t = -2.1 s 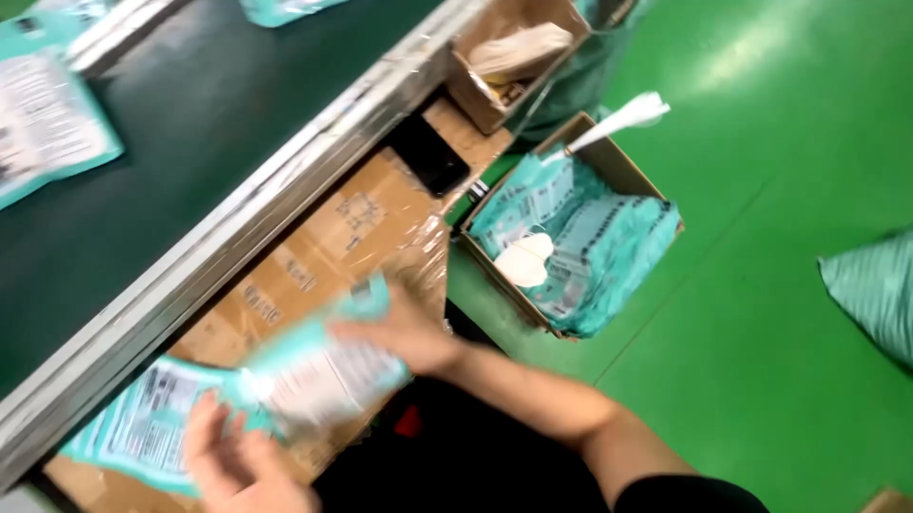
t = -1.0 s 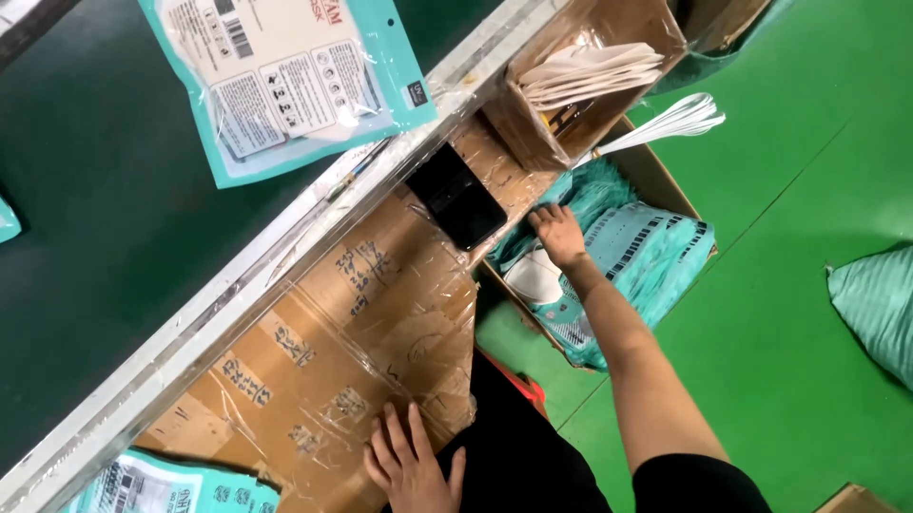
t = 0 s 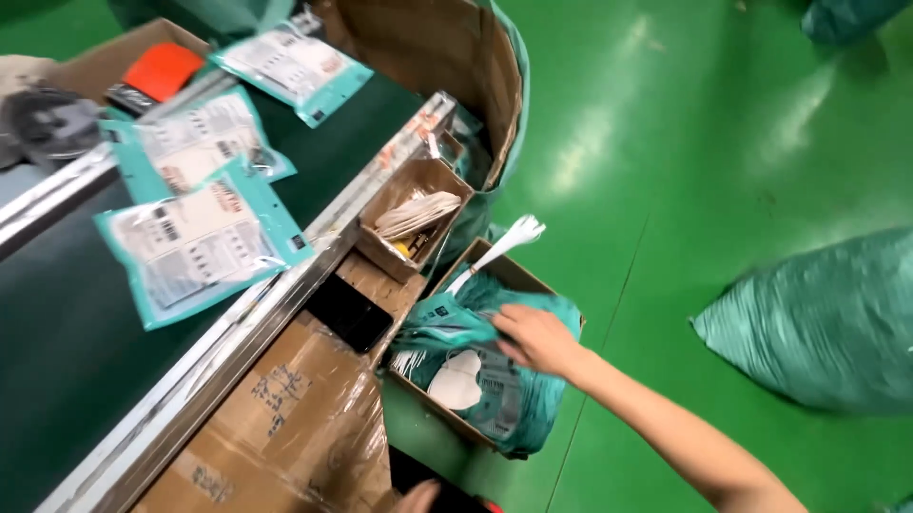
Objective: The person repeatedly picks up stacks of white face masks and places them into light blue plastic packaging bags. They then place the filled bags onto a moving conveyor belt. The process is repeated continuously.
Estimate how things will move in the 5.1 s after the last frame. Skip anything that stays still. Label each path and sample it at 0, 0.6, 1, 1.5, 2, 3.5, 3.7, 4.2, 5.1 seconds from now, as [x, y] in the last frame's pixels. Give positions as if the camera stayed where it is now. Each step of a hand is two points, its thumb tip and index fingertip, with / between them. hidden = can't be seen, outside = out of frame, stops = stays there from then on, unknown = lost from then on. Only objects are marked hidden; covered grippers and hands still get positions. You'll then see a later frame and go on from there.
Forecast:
stack of empty light blue bags: [454, 322] outside outside outside outside outside outside outside outside
left hand: [441, 496]/[448, 474] outside outside outside outside outside outside outside outside
right hand: [501, 344]/[496, 324] outside outside outside outside outside outside outside outside

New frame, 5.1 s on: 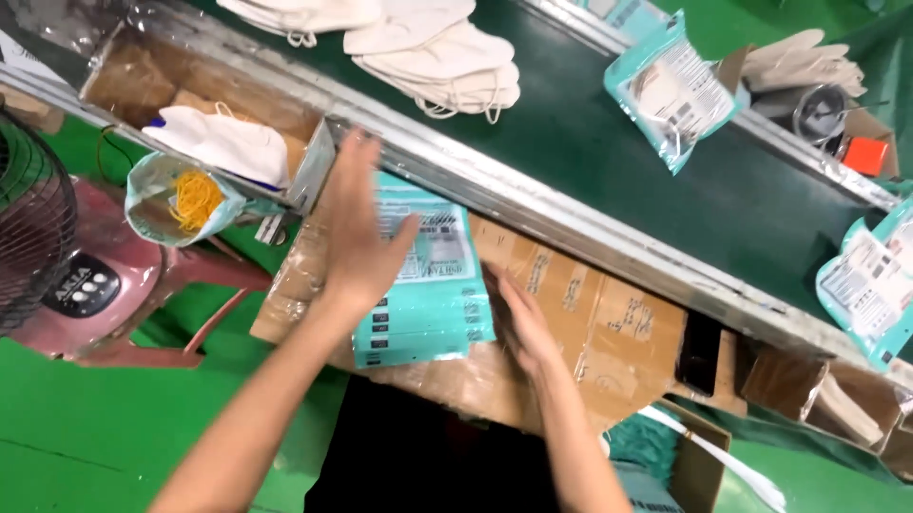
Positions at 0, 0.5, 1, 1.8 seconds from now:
stack of white face masks: [435, 60] [558, 195] [581, 354] [567, 357]
left hand: [421, 220]/[374, 148] [560, 220]/[576, 196] [550, 397]/[547, 300] [533, 377]/[527, 309]
right hand: [495, 286]/[485, 270] [620, 338]/[659, 311] [561, 380]/[621, 332] [568, 370]/[570, 351]

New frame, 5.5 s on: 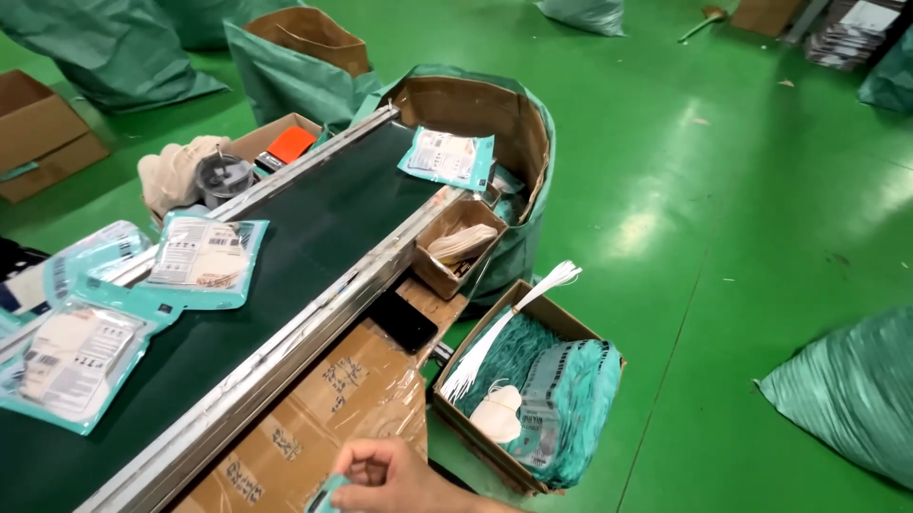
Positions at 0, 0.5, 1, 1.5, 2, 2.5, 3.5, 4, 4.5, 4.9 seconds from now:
light blue plastic mask bag: [328, 497] [362, 487] outside outside [345, 451] [254, 313] stops
stack of white face masks: hidden hidden hidden hidden outside outside [291, 503] [305, 491] [284, 510] outside
right hand: [337, 500]/[339, 486] [351, 461]/[360, 454] [375, 444]/[380, 434] [348, 482]/[359, 476] [303, 451]/[299, 440] [258, 449]/[221, 417] [346, 499]/[340, 398] [373, 464]/[359, 429] [347, 457]/[337, 433] outside

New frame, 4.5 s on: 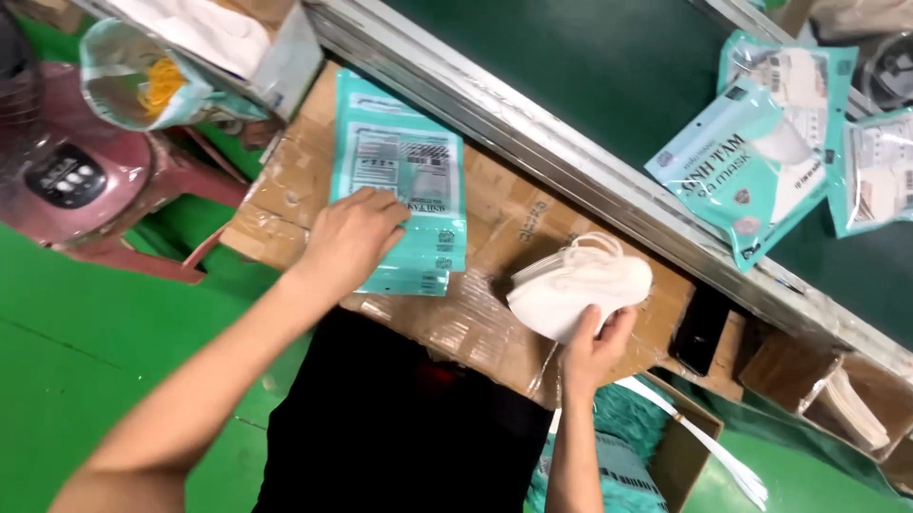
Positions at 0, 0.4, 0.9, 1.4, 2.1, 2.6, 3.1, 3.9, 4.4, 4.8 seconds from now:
stack of white face masks: [578, 288] [451, 262] [499, 298] [555, 320] [618, 283] [606, 349] [592, 424] hidden hidden hidden
light blue plastic mask bag: [399, 192] [406, 181] [482, 215] [549, 224] [575, 265] [551, 349] [557, 379] [777, 244] [787, 180] [787, 180]
stack of white face masks: hidden hidden hidden hidden hidden hidden hidden outside [659, 272] [598, 307]
left hand: [401, 232]/[405, 218] [423, 228]/[425, 212] [475, 255]/[479, 243] [526, 277]/[528, 261] [558, 351]/[559, 331] [567, 350]/[569, 341] [509, 334]/[526, 320] [538, 111]/outside [581, 234]/[620, 220] [552, 343]/[572, 255]
right hand: [589, 308]/[607, 290] [493, 253]/[507, 223] [522, 281]/[530, 273] [574, 305]/[595, 290] [584, 330]/[584, 319] [590, 375]/[607, 365] [638, 384]/[641, 396] [786, 281]/[834, 301] [645, 300]/[722, 272] [567, 336]/[642, 297]

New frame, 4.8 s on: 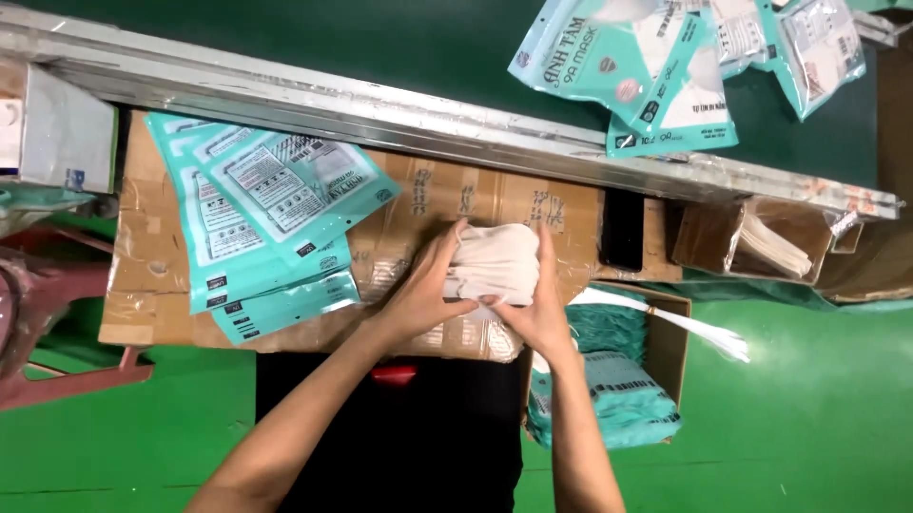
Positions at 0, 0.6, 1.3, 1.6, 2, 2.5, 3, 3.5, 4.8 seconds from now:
stack of white face masks: [494, 264] [490, 294] [495, 275] [607, 279] [479, 316] [479, 296] [475, 267] [470, 265] [463, 343]
light blue plastic mask bag: [300, 188] [300, 188] [370, 205] [432, 240] [441, 234] [445, 238] [415, 196] [471, 249] [484, 312]
light blue plastic mask bag: hidden hidden hidden [433, 170] [432, 217] stops
left hand: [477, 309]/[459, 217] [476, 304]/[451, 230] [409, 251]/[408, 240] [443, 311]/[441, 301] [452, 295]/[453, 291] [472, 311]/[466, 306] [444, 272]/[445, 257] [507, 364]/[505, 359] [455, 304]/[453, 297]
right hand: [490, 296]/[543, 230] [472, 306]/[526, 239] [516, 299]/[519, 281] [615, 292]/[620, 280] [500, 304]/[502, 290] [492, 290]/[504, 280] [495, 292]/[495, 268] [502, 296]/[505, 277] [511, 292]/[512, 291]

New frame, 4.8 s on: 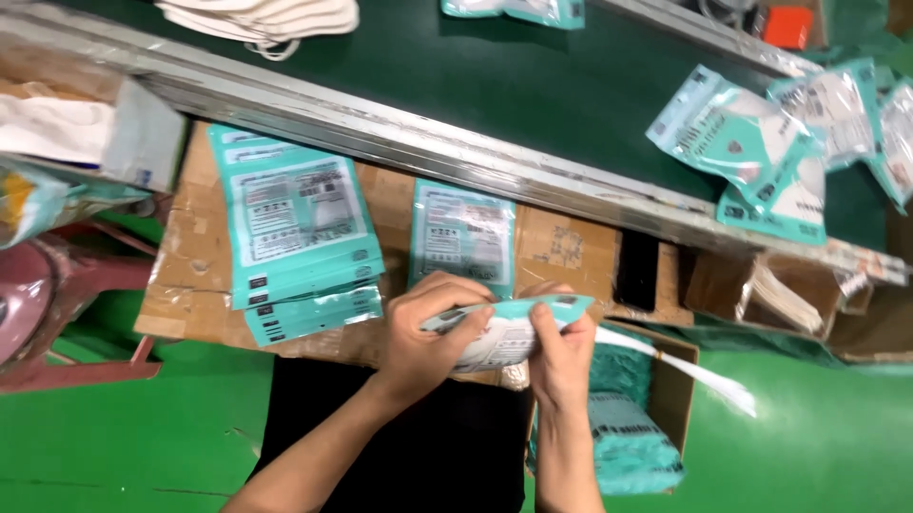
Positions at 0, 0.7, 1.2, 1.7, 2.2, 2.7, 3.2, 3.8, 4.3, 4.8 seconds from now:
light blue plastic mask bag: [502, 331] [706, 165] stops
stack of white face masks: [264, 17] outside [523, 297] [509, 322] [552, 298] [505, 313] [510, 307] [491, 259] [490, 314] [489, 399]
light blue plastic mask bag: [462, 238] [462, 238] [462, 238] [462, 238] [467, 237] [454, 241] [512, 239] [487, 248] [440, 316] [465, 383]
left hand: [488, 312]/[486, 305] [315, 19]/outside [494, 341]/[479, 240] [485, 336]/[487, 271] [469, 305]/[475, 284] [476, 296]/[483, 286] [469, 293]/[458, 270] [483, 338]/[483, 326] [472, 386]/[462, 357] [419, 359]/[420, 352]
right hand: [535, 310]/[536, 310] [548, 224]/[562, 192] [510, 315]/[550, 264] [490, 341]/[544, 289] [569, 323]/[581, 308] [524, 302]/[526, 290] [526, 301]/[534, 298] [511, 317]/[498, 312] [508, 356]/[526, 344] [536, 344]/[542, 336]

